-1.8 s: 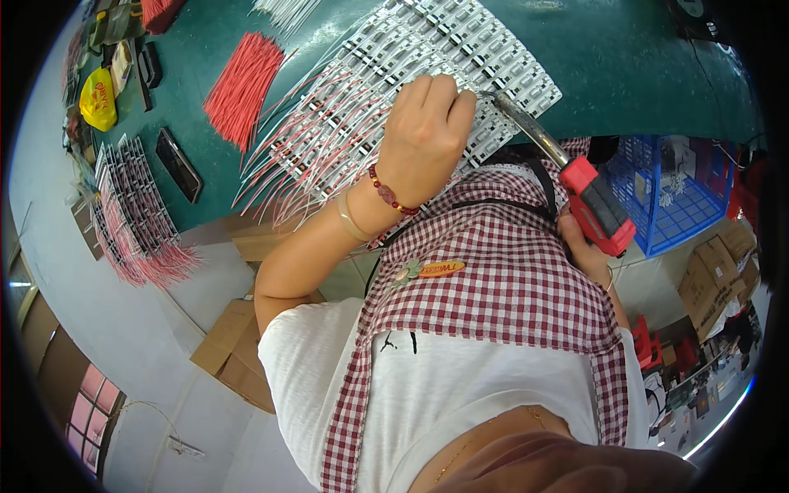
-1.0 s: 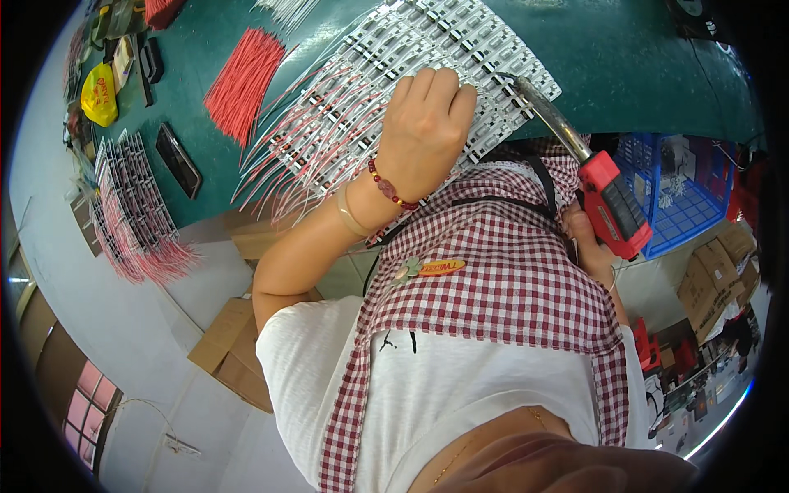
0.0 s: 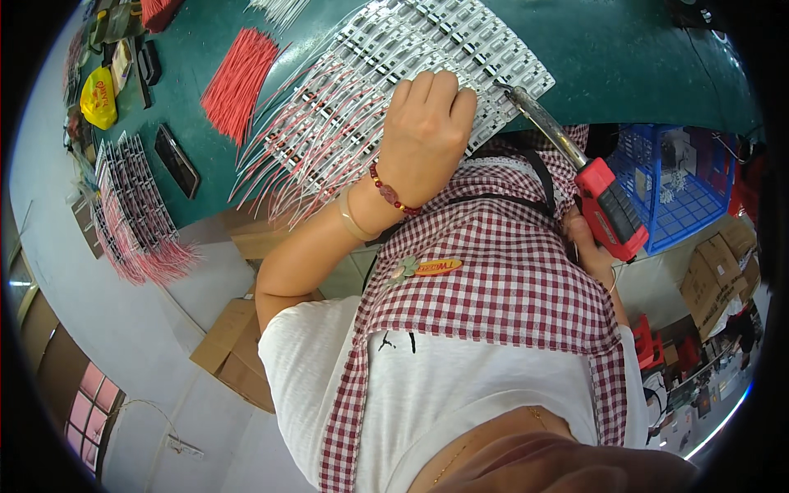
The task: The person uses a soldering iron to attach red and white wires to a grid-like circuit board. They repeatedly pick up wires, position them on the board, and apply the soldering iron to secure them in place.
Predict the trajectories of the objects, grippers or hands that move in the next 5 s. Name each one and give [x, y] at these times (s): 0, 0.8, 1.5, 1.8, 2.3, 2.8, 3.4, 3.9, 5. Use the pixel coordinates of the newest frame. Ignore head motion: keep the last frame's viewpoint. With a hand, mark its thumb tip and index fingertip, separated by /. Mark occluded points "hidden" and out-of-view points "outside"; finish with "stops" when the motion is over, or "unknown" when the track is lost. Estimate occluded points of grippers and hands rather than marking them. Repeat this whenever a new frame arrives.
red and black soldering gun: [597, 182] [595, 193] [619, 169] [636, 162] [638, 165] [593, 183] [583, 186] [583, 185] [651, 141]
few white wires: [475, 86] [488, 97] hidden hidden hidden hidden hidden hidden hidden
left hand: [460, 107]/[468, 100] [472, 113]/[477, 110] outside outside [405, 5]/outside [469, 120]/[484, 109] [466, 117]/[480, 106] [466, 119]/[478, 102] outside
right hand: [565, 221]/[568, 207] [563, 227]/[566, 214] [584, 203]/[590, 180] [601, 189]/[606, 165] [606, 197]/[610, 170] [568, 217]/[568, 206] [559, 217]/[564, 207] [556, 217]/[561, 206] [616, 172]/[618, 139]

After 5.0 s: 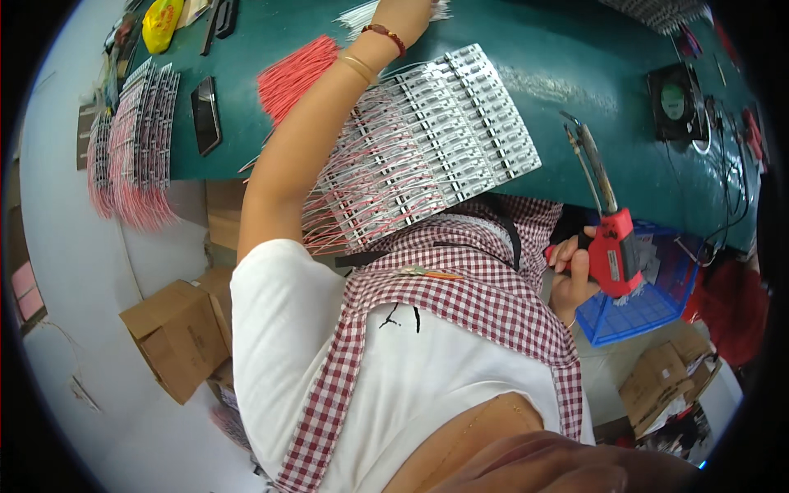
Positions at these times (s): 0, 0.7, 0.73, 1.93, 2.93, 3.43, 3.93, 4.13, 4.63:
red and black soldering gun: [615, 229] [627, 194] [627, 194] [626, 185] [630, 189] [629, 187] [630, 188] [630, 185] [623, 177]
small bunch of red wires: hidden hidden hidden [300, 26] [336, 16] [322, 40] [361, 50] [362, 53] [420, 67]
left hand: [428, 0]/outside [325, 55]/[321, 43] [325, 54]/[322, 44] [294, 22]/[302, 19] [334, 28]/[333, 18] [315, 44]/[316, 38] [349, 27]/[360, 21] [354, 27]/[361, 17] [413, 66]/[423, 60]
right hand: [582, 249]/[589, 225] [597, 225]/[597, 199] [596, 224]/[596, 198] [596, 218]/[595, 192] [598, 221]/[597, 193] [599, 218]/[597, 192] [597, 219]/[598, 195] [598, 217]/[599, 192] [596, 214]/[595, 188]

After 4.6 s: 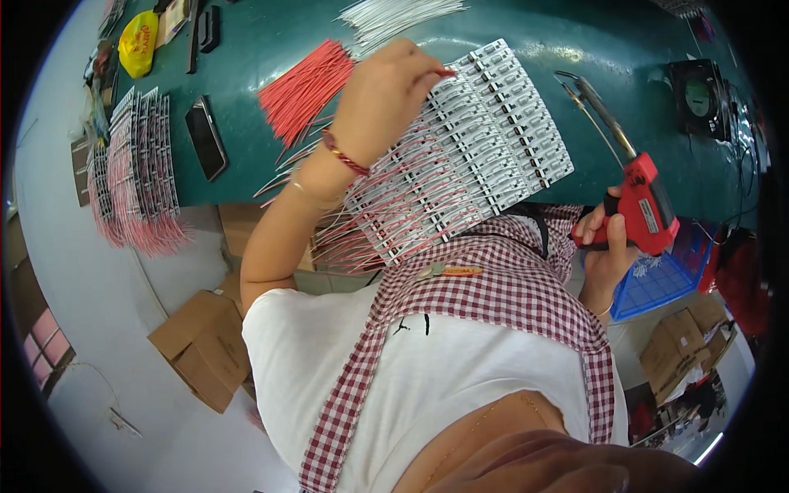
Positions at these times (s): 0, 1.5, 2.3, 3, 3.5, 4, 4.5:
red and black soldering gun: [640, 176] [571, 146] [578, 155] [572, 166] [570, 167] [592, 175] [575, 178]
small bunch of red wires: [438, 74] [372, 110] [373, 101] [383, 118] [384, 120] [386, 120] [393, 131]
left hand: [430, 74]/[440, 66] [445, 91]/[465, 76] [449, 90]/[467, 77] [464, 106]/[481, 92] [464, 106]/[480, 95] [468, 103]/[480, 94] [474, 118]/[489, 105]
right hand: [616, 214]/[614, 185] [549, 198]/[564, 182] [564, 203]/[568, 186] [552, 214]/[560, 199] [552, 214]/[559, 204] [571, 217]/[577, 193] [559, 221]/[564, 210]

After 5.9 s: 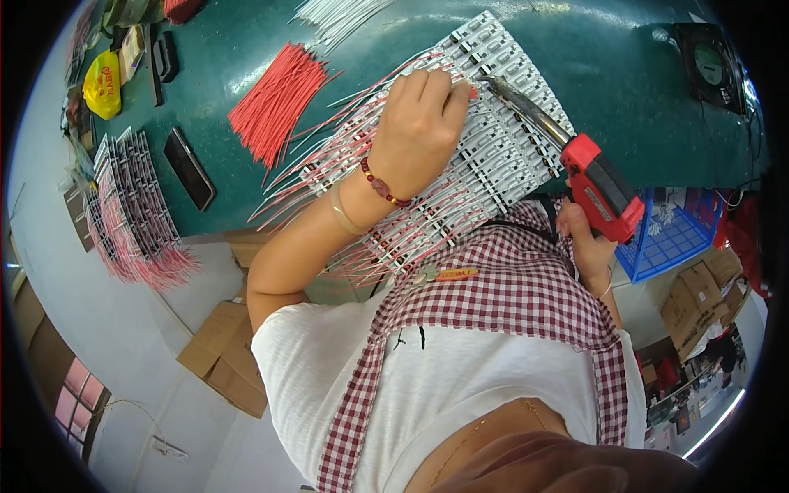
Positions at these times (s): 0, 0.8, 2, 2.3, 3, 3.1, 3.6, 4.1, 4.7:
red and black soldering gun: [582, 158] [568, 155] [570, 165] [586, 166] [575, 172] [571, 173] [591, 180] [574, 183] [587, 193]
small bunch of red wires: [366, 133] [365, 133] [373, 137] [373, 141] [379, 148] [379, 148] [378, 150] [387, 164] [387, 167]
left hand: [451, 105]/[465, 90] [451, 106]/[460, 91] [458, 109]/[471, 94] [459, 109]/[470, 95] [461, 117]/[477, 106] [461, 117]/[477, 107] [465, 119]/[475, 108] [469, 127]/[481, 115] [474, 131]/[486, 121]
right hand: [566, 204]/[569, 179] [556, 205]/[562, 187] [554, 214]/[561, 196] [566, 212]/[572, 190] [557, 218]/[561, 203] [555, 219]/[559, 204] [570, 221]/[572, 201] [560, 223]/[562, 216] [564, 235]/[566, 219]

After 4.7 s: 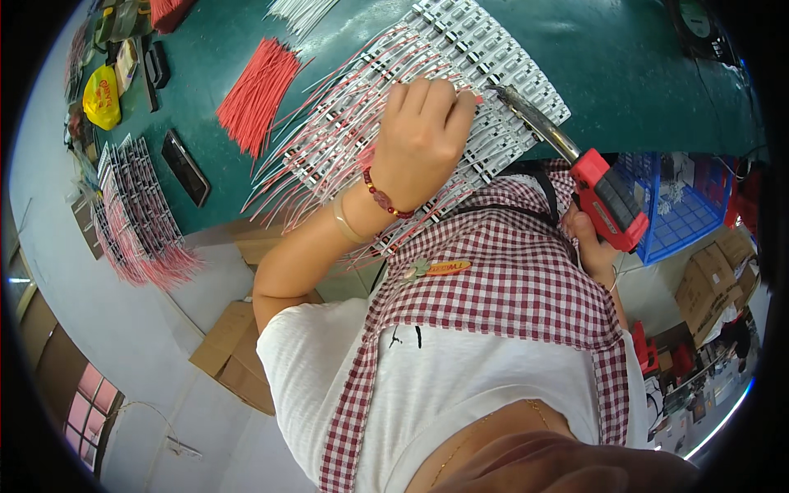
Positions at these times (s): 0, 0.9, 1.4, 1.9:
small bunch of red wires: [367, 155] [476, 99] [476, 98] hidden
left hand: [459, 110]/[470, 98] [461, 110]/[468, 99] [458, 110]/[467, 97] [433, 99]/[442, 88]

